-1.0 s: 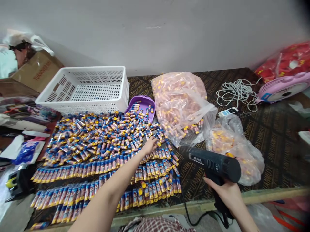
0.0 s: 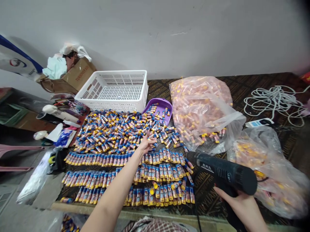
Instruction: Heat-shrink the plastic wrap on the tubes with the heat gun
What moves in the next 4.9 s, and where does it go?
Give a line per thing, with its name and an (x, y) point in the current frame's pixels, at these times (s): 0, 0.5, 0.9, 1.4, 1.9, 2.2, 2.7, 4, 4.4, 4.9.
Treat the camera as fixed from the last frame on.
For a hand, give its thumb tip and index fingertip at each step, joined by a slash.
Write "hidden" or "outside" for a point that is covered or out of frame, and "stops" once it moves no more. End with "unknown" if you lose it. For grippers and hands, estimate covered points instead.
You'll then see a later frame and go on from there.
black heat gun: (225, 173) (203, 169) (244, 186) (216, 171) (183, 162) (169, 159) (218, 169) (158, 158) (133, 160) (96, 163)
left hand: (155, 138)/(151, 135) (158, 143)/(155, 140) (172, 154)/(167, 148) (163, 142)/(160, 136) (132, 151)/(132, 148) (124, 159)/(125, 156) (162, 161)/(154, 148) (89, 186)/(87, 184) (77, 187)/(78, 183) (50, 197)/(54, 192)
right hand: (216, 187)/(219, 180) (203, 183)/(202, 174) (232, 199)/(236, 196) (213, 185)/(212, 176) (183, 178)/(181, 169) (170, 175)/(168, 166) (212, 185)/(213, 176) (155, 174)/(156, 164) (129, 177)/(133, 168) (90, 181)/(98, 174)

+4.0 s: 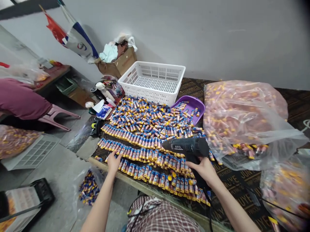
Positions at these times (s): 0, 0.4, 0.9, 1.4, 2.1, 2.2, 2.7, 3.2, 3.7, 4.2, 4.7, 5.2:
black heat gun: (190, 148) (166, 143) (135, 135) (146, 141) (247, 177) (253, 181) (186, 147) (112, 127) (90, 122) (103, 128) (124, 141) (119, 130)
left hand: (120, 154)/(118, 151) (111, 151)/(112, 149) (92, 151)/(94, 149) (97, 154)/(99, 152) (100, 155)/(101, 155) (100, 155)/(101, 155) (93, 162)/(95, 160) (77, 159)/(80, 157) (74, 151)/(77, 150) (90, 137)/(93, 136) (111, 133)/(109, 124) (116, 121)/(116, 114)
right hand: (186, 161)/(186, 154) (161, 155)/(163, 150) (130, 147)/(134, 145) (140, 153)/(145, 151) (232, 185)/(240, 187) (237, 186)/(245, 190) (182, 159)/(186, 158) (109, 136)/(114, 136) (85, 131)/(93, 130) (96, 137)/(104, 137) (114, 148)/(123, 148) (110, 138)/(117, 138)

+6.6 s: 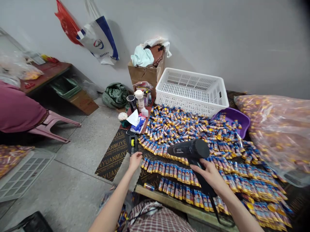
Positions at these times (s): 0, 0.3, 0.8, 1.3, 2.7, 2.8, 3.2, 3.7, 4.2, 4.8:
black heat gun: (192, 151) (177, 150) (247, 172) (244, 174) (190, 153) (199, 157) (264, 185) (296, 191) (262, 168) (231, 146)
left hand: (141, 156)/(142, 154) (138, 159)/(141, 157) (165, 153)/(163, 148) (174, 152)/(170, 142) (136, 155)/(138, 152) (137, 155)/(139, 153) (176, 157)/(175, 152) (190, 158)/(187, 143) (184, 147)/(178, 139) (177, 163)/(176, 159)
right hand: (190, 164)/(190, 163) (178, 163)/(176, 160) (241, 186)/(238, 183) (241, 188)/(235, 184) (191, 167)/(188, 164) (200, 172)/(197, 169) (266, 201)/(258, 197) (305, 211)/(286, 200) (273, 186)/(257, 181) (234, 159)/(225, 155)

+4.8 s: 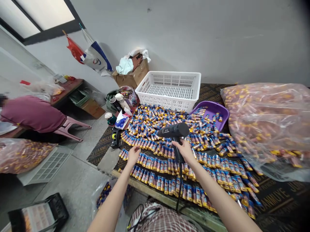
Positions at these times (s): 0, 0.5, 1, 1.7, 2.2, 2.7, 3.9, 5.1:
black heat gun: (175, 132) (219, 162) (205, 153) (195, 145) (185, 135) (177, 147) (240, 165) hidden
left hand: (140, 149)/(141, 147) (168, 155)/(163, 142) (164, 134)/(160, 127) (158, 149)/(159, 147) (162, 154)/(164, 155) (143, 147)/(146, 147) (149, 150)/(151, 149) (198, 139)/(200, 144)
right hand: (173, 141)/(173, 140) (215, 176)/(215, 174) (201, 164)/(201, 163) (190, 157)/(192, 159) (181, 145)/(181, 144) (176, 159)/(176, 157) (231, 177)/(232, 175) unknown

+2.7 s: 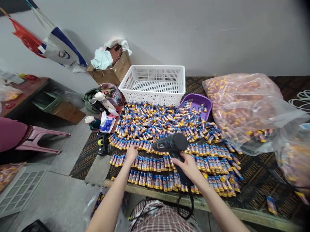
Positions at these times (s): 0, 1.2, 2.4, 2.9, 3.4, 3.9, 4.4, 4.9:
black heat gun: (173, 144) (233, 153) hidden (303, 157) (303, 161) (303, 165) (269, 157) (296, 163)
small blue and yellow tube: hidden hidden (188, 137) (189, 144) hidden hidden hidden hidden
left hand: (136, 149)/(139, 148) (142, 151)/(144, 150) (190, 133)/(192, 137) (187, 137)/(195, 141) (175, 131)/(171, 128) (186, 147)/(185, 142) (181, 148)/(183, 140) (177, 135)/(175, 127)
right hand: (173, 158)/(172, 155) (227, 167)/(226, 164) unknown

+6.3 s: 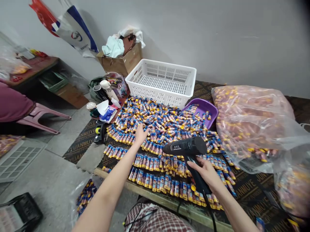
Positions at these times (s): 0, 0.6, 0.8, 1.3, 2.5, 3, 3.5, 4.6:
black heat gun: (188, 148) (153, 136) (138, 131) (118, 127) (309, 195) (302, 185) outside (283, 180)
left hand: (149, 129)/(145, 126) (93, 166)/(93, 165) (89, 177)/(89, 176) (88, 184)/(89, 183) (155, 180)/(151, 175) (210, 161)/(204, 157) (218, 151)/(218, 142) (196, 142)/(198, 139)
right hand: (188, 161)/(187, 160) (150, 147)/(154, 148) (135, 142)/(140, 141) (117, 138)/(121, 136) (309, 212)/(301, 207) outside/(298, 199) outside (295, 198)/(277, 190)

